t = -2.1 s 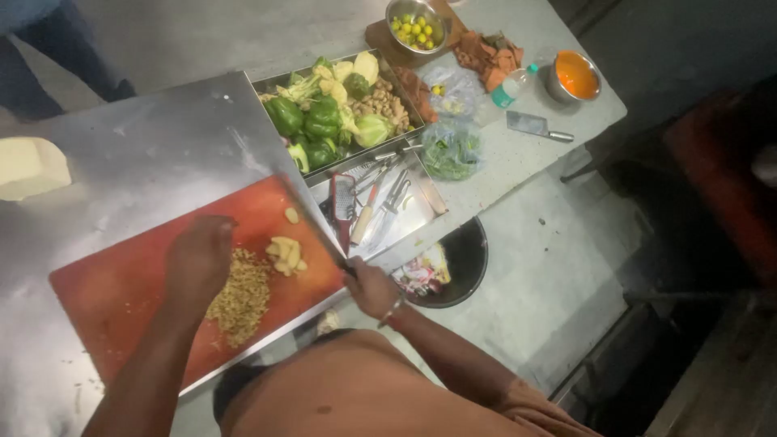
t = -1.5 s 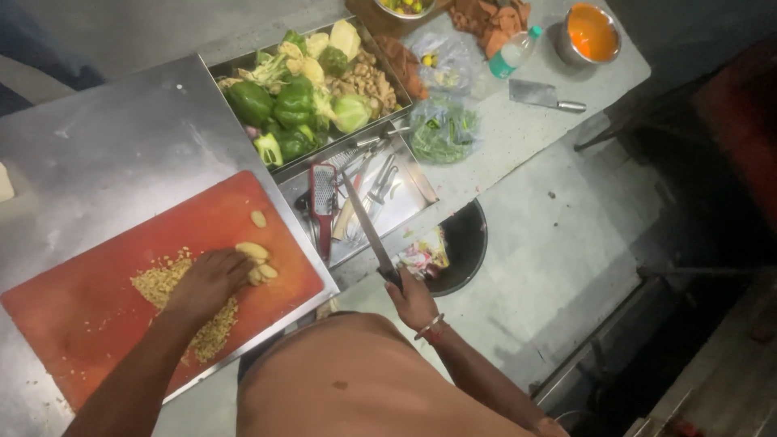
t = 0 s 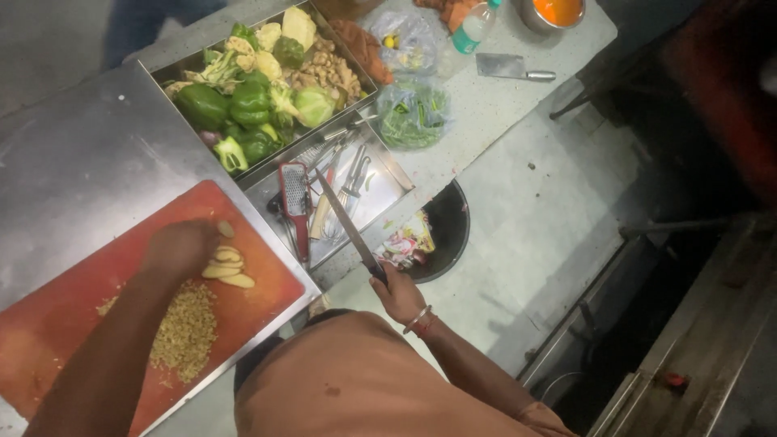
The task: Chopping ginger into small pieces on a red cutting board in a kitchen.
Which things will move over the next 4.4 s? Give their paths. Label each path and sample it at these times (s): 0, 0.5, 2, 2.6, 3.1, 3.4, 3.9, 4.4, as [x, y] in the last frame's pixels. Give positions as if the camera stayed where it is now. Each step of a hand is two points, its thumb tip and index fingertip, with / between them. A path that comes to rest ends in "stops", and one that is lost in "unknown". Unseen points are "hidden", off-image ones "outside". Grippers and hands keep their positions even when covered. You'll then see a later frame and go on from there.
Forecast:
black-handled chef's knife: [351, 228] [345, 229] [202, 338] [197, 341] [181, 347] [181, 346] [170, 342] [161, 342]
small bunch of ginger slices: [222, 232] [218, 249] hidden [163, 370] [171, 365] stops
left hand: [214, 245]/[209, 248] [213, 255]/[214, 245] outside [168, 375]/[167, 364] [176, 363]/[175, 354] stops
right hand: [373, 280]/[378, 267] [369, 281]/[373, 268] [245, 381]/[250, 370] [241, 380]/[248, 367] [224, 390]/[232, 370] [225, 389]/[231, 368] [218, 384]/[224, 368] [214, 381]/[219, 367]

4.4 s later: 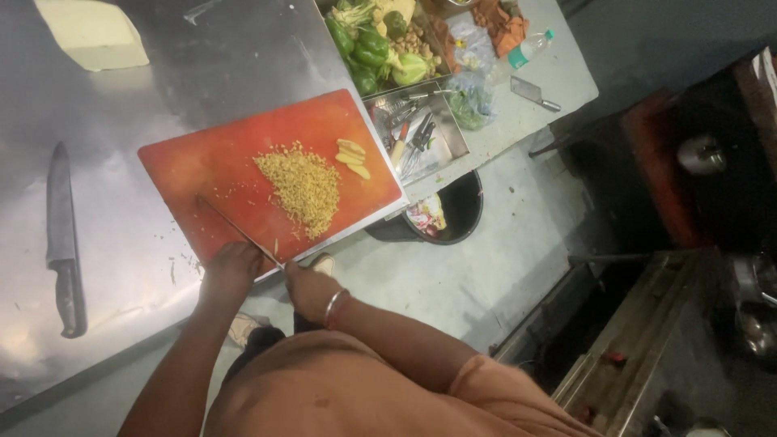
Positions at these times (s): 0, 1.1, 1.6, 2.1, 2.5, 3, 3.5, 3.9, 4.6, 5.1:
black-handled chef's knife: [250, 238] [285, 204] [278, 217] [296, 222] [278, 237] [265, 227] [269, 237] [260, 225] [266, 243] [258, 236]
small bunch of ginger slices: [265, 257] [271, 245] [265, 246] [267, 245] [271, 250] [269, 247] [267, 246] [266, 240] [267, 234] [267, 234]
left hand: [257, 260]/[257, 253] [268, 259]/[273, 245] [261, 244]/[257, 235] [263, 236]/[260, 232] [271, 253]/[270, 242] [268, 252]/[268, 244] [267, 251]/[267, 245] [266, 251]/[264, 245] [262, 254]/[263, 247] [255, 262]/[252, 251]
right hand: [290, 283]/[293, 275] [302, 256]/[308, 247] [297, 268]/[303, 261] [314, 272]/[319, 261] [307, 287]/[311, 279] [301, 283]/[302, 274] stops

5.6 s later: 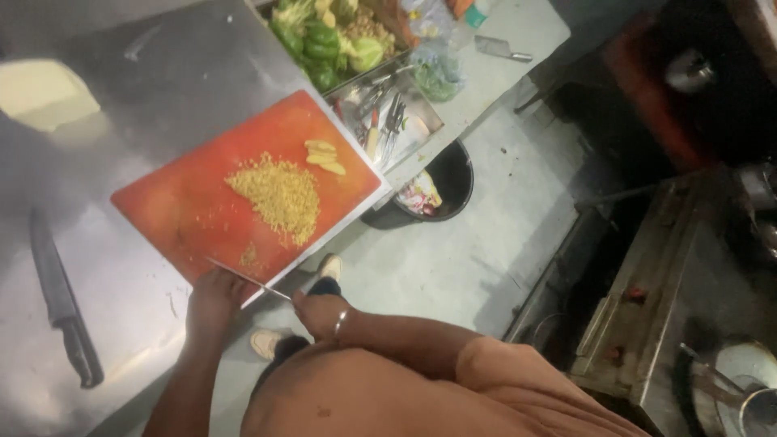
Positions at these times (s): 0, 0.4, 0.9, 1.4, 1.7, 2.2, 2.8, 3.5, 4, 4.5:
black-handled chef's knife: [259, 284] [252, 284] [289, 231] [398, 153] [398, 151] [395, 153] [277, 219] [247, 261] [244, 257] [238, 257]
stack of ginger slices: [321, 148] [321, 148] [321, 148] [321, 166] [323, 162] [319, 161] [237, 275] [250, 275] [251, 271] [247, 268]
left hand: [240, 280]/[239, 274] [213, 249]/[216, 240] [250, 160]/[247, 155] [310, 179]/[317, 161] [317, 156]/[313, 167] [306, 163]/[304, 166] [238, 290]/[234, 270] [251, 286]/[244, 269] [251, 280]/[244, 265] [250, 277]/[240, 263]
right hand: [297, 301]/[301, 301] [292, 302]/[293, 298] [331, 250]/[327, 241] [421, 189]/[421, 183] [423, 186]/[425, 183] [420, 189]/[422, 184] [326, 240]/[325, 232] [293, 291]/[290, 274] [293, 290]/[299, 278] [286, 288]/[291, 276]

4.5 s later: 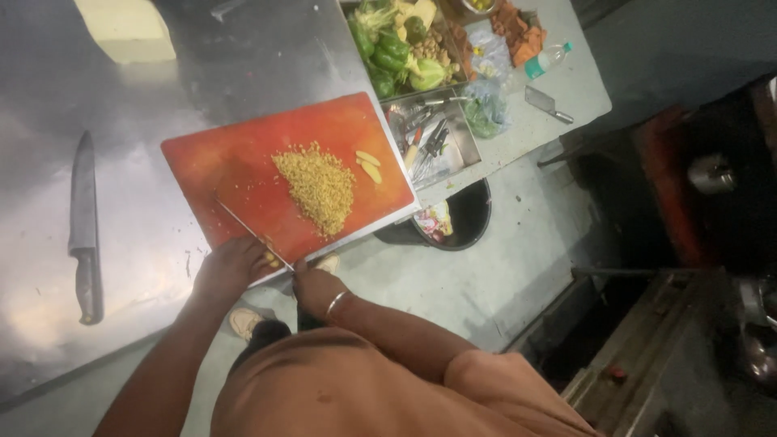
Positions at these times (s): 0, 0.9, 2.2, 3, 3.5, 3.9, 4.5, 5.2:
stack of ginger slices: [270, 255] [269, 252] [270, 246] [270, 246] [279, 246] [277, 250] [278, 245] [287, 242]
left hand: [268, 264]/[263, 247] [265, 263]/[262, 247] [261, 260]/[261, 247] [254, 259]/[260, 245] [253, 260]/[259, 247] [246, 263]/[258, 250] [248, 261]/[258, 249] [231, 248]/[236, 240]

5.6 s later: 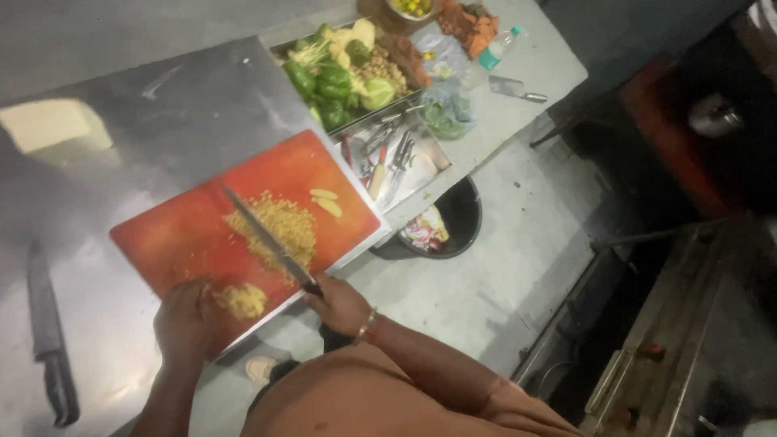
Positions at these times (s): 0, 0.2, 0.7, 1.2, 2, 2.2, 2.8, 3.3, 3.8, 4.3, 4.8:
black-handled chef's knife: [277, 248] [355, 221] [442, 180] [433, 170] [301, 242] [250, 317] [246, 284] [247, 286] [234, 283] [229, 285] [227, 283]
few long ginger slices: [325, 200] [325, 200] [337, 194] [338, 212] [214, 248] [192, 306] [228, 302] [230, 295] stops
left hand: [207, 288]/[209, 279] [270, 244]/[271, 235] [333, 185]/[331, 189] [329, 216]/[327, 208] [202, 261]/[196, 250] [184, 311]/[178, 303] [234, 315]/[213, 286] [231, 305]/[221, 288] [227, 299]/[229, 289] stops
right hand: [307, 298]/[313, 286] [367, 272]/[373, 266] [446, 224]/[448, 224] [442, 210]/[445, 207] [346, 268]/[343, 259] [301, 323]/[295, 312] [289, 325]/[292, 306] [284, 322]/[288, 306] [276, 322]/[280, 305] [270, 316]/[276, 303] [269, 315]/[273, 304]

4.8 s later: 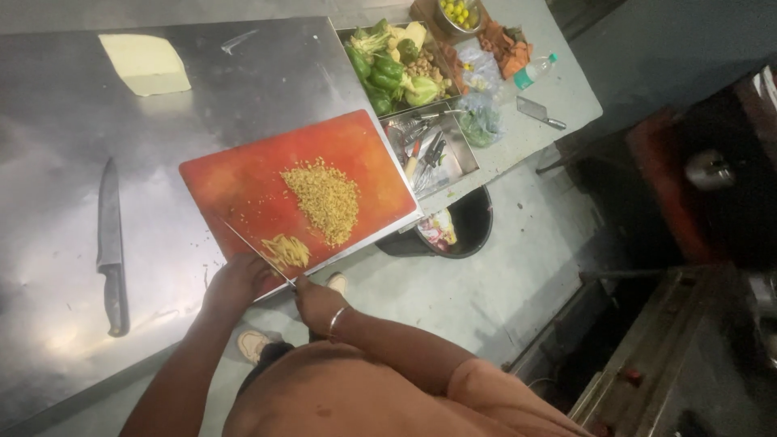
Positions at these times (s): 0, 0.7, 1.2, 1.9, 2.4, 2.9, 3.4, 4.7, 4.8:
black-handled chef's knife: [266, 259] [262, 258] [260, 255] [280, 262] [277, 245] [320, 218] [390, 225] [331, 237] [328, 236]
stack of ginger slices: [287, 251] [287, 251] [287, 251] [287, 251] [287, 251] [299, 259] [324, 265] [305, 245] [310, 250]
left hand: [265, 274]/[269, 264] [263, 274]/[268, 263] [261, 276]/[267, 264] [269, 267]/[269, 261] [253, 240]/[267, 235] [268, 245]/[272, 242] [319, 252]/[317, 251] [307, 255]/[283, 237] [314, 276]/[290, 236]
right hand: [300, 297]/[304, 287] [298, 297]/[304, 276] [301, 301]/[307, 294] [310, 307]/[317, 295] [306, 291]/[305, 291] [339, 261]/[339, 266] [399, 272]/[403, 276] [360, 277]/[362, 270] [359, 276]/[360, 270]

